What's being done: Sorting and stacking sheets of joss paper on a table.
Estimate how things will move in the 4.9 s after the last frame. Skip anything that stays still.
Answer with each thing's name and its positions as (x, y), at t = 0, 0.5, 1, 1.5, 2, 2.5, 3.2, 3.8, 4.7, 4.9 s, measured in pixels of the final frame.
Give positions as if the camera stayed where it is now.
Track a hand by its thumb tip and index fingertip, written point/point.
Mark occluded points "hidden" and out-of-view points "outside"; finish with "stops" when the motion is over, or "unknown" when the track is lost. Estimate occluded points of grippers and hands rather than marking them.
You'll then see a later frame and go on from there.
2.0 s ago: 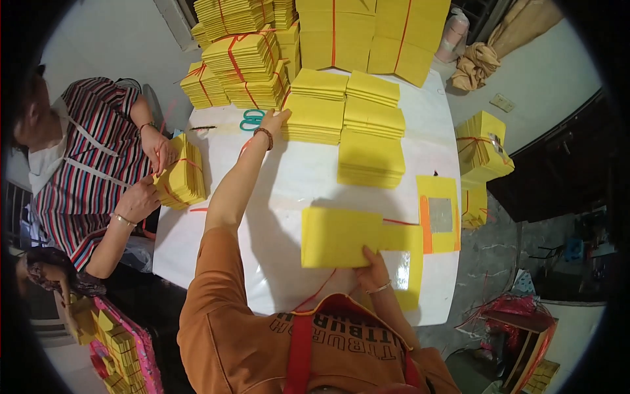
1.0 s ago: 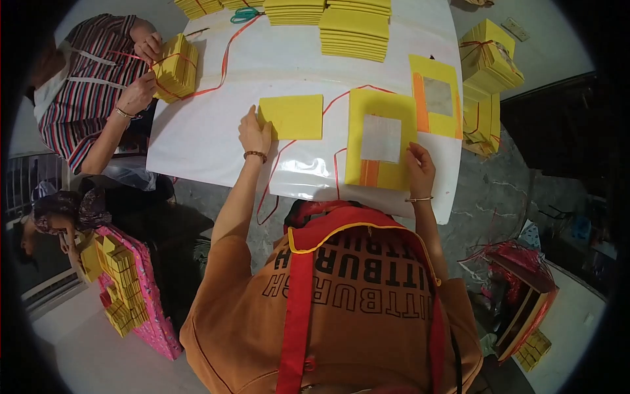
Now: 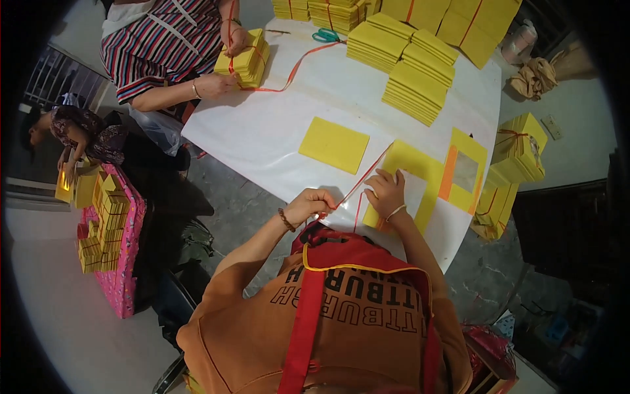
red plastic ribbon: (349, 193) (255, 99) (309, 51) (510, 159) (489, 195) (472, 168) stops
left hand: (326, 208)/(332, 208) (113, 93)/(100, 90) unknown
right hand: (369, 191)/(368, 184) (363, 191)/(363, 185) (363, 188)/(364, 183) (497, 170)/(488, 134) (500, 235)/(496, 230) (428, 230)/(436, 218) (418, 222)/(431, 209) (410, 227)/(412, 217) stops

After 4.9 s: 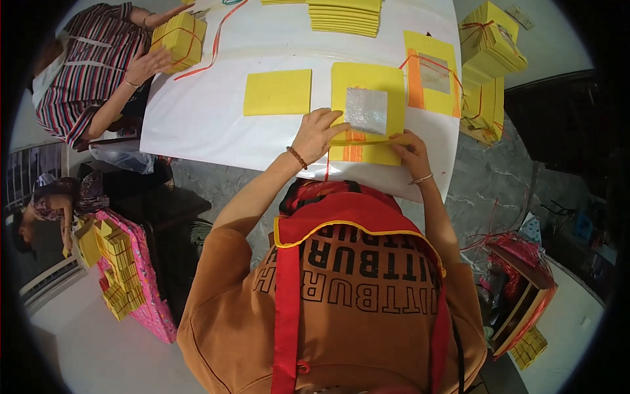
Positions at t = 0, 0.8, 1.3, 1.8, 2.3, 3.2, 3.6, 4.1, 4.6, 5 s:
batch of yellow joss paper with silver foil: (366, 110) (370, 114) (368, 113) (371, 114) (369, 109) (277, 88) (281, 94) (277, 92) stops
left hand: (333, 139)/(349, 125) (344, 115)/(333, 122) (343, 108)/(333, 109) (379, 132)/(382, 107) (367, 140)/(378, 115) (280, 107)/(287, 84) (286, 119)/(289, 96) (346, 160)/(351, 145) (343, 145)/(343, 143) (341, 143)/(342, 142)
right hand: (394, 151)/(391, 138) (392, 132)/(401, 116) (395, 125)/(403, 114) (394, 127)/(402, 116) (364, 150)/(375, 123) (406, 140)/(411, 128) (404, 142)/(407, 132) (382, 148)/(385, 142) (400, 135)/(386, 137) (399, 138)/(387, 134)

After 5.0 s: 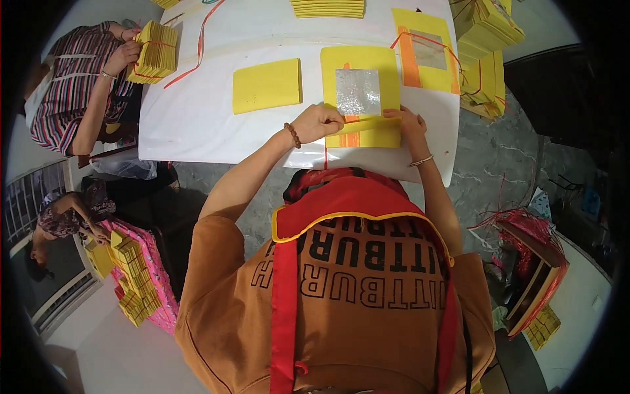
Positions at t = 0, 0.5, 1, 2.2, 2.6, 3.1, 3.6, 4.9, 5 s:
batch of yellow joss paper with silver foil: (359, 93) (361, 95) (363, 98) (362, 96) (363, 96) (264, 82) (269, 87) (261, 84) (261, 84)
left hand: (338, 128)/(338, 128) (324, 122)/(346, 114) (334, 102)/(328, 104) (368, 118)/(372, 94) (361, 123)/(373, 99) (265, 97)/(273, 75) (269, 112)/(279, 83) (344, 129)/(342, 129) (342, 129)/(341, 129)
right hand: (397, 117)/(385, 115) (397, 119)/(394, 104) (388, 114)/(389, 108) (364, 126)/(373, 101) (387, 114)/(385, 95) (408, 119)/(406, 109) (404, 119)/(404, 109) (400, 110)/(387, 116) (404, 109)/(387, 115)

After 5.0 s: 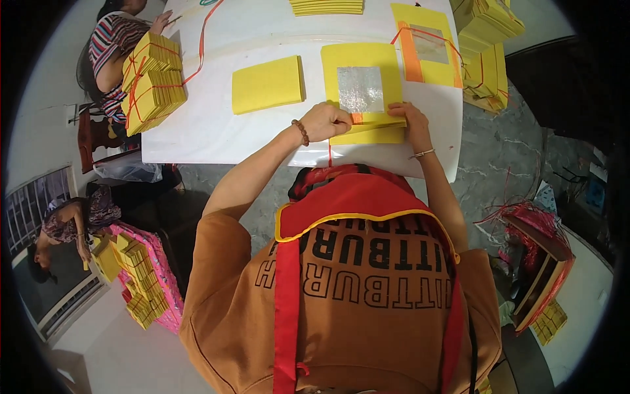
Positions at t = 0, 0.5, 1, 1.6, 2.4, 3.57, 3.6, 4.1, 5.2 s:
batch of yellow joss paper with silver foil: (361, 90) (362, 89) (362, 89) (368, 105) (365, 100) (325, 68) (304, 66) (270, 85) (265, 83)
left hand: (346, 128)/(345, 128) (347, 126)/(347, 128) (334, 123)/(347, 104) (335, 126)/(335, 122) (340, 101)/(329, 88) (321, 91)/(331, 67) (302, 85)/(312, 59) (272, 110)/(278, 82) (347, 127)/(345, 127)
right hand: (407, 107)/(391, 113) (412, 111)/(392, 113) (392, 122)/(391, 110) (389, 126)/(389, 117) (389, 101)/(400, 98) (435, 116)/(430, 106) (433, 119)/(429, 109) (405, 118)/(404, 110) (409, 105)/(391, 104)

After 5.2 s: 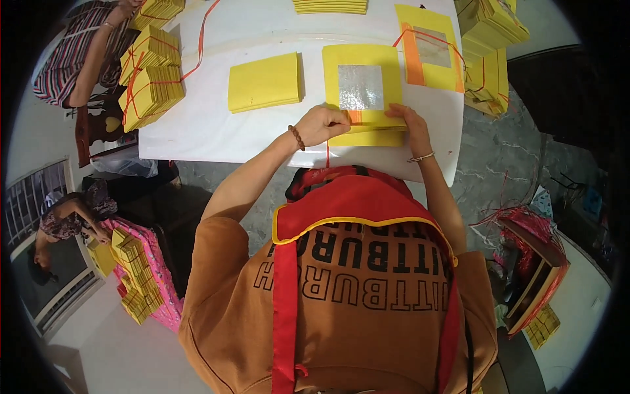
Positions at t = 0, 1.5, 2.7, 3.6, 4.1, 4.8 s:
batch of yellow joss paper with silver foil: (361, 89) (363, 105) (360, 93) (360, 95) (348, 88) (266, 82)
left hand: (346, 128)/(344, 128) (334, 118)/(330, 118) (354, 124)/(357, 104) (368, 128)/(374, 101) (350, 101)/(360, 80) (263, 107)/(275, 81)
right hand: (409, 108)/(390, 106) (389, 126)/(390, 118) (388, 99)/(392, 88) (366, 138)/(375, 109) (406, 122)/(411, 104) (393, 126)/(390, 119)

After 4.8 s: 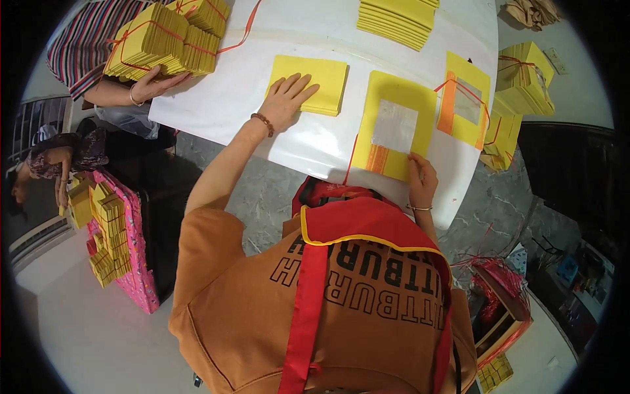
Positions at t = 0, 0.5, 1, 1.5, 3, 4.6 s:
left hand: (295, 107)/(316, 86) (295, 107)/(317, 82) (369, 168)/(375, 155) (367, 152)/(366, 150) (365, 131)/(360, 131) (396, 153)/(404, 125)
right hand: (412, 163)/(411, 155) (411, 159)/(413, 148) (405, 162)/(406, 155) (426, 156)/(412, 151) (415, 150)/(416, 147) (411, 144)/(425, 134)

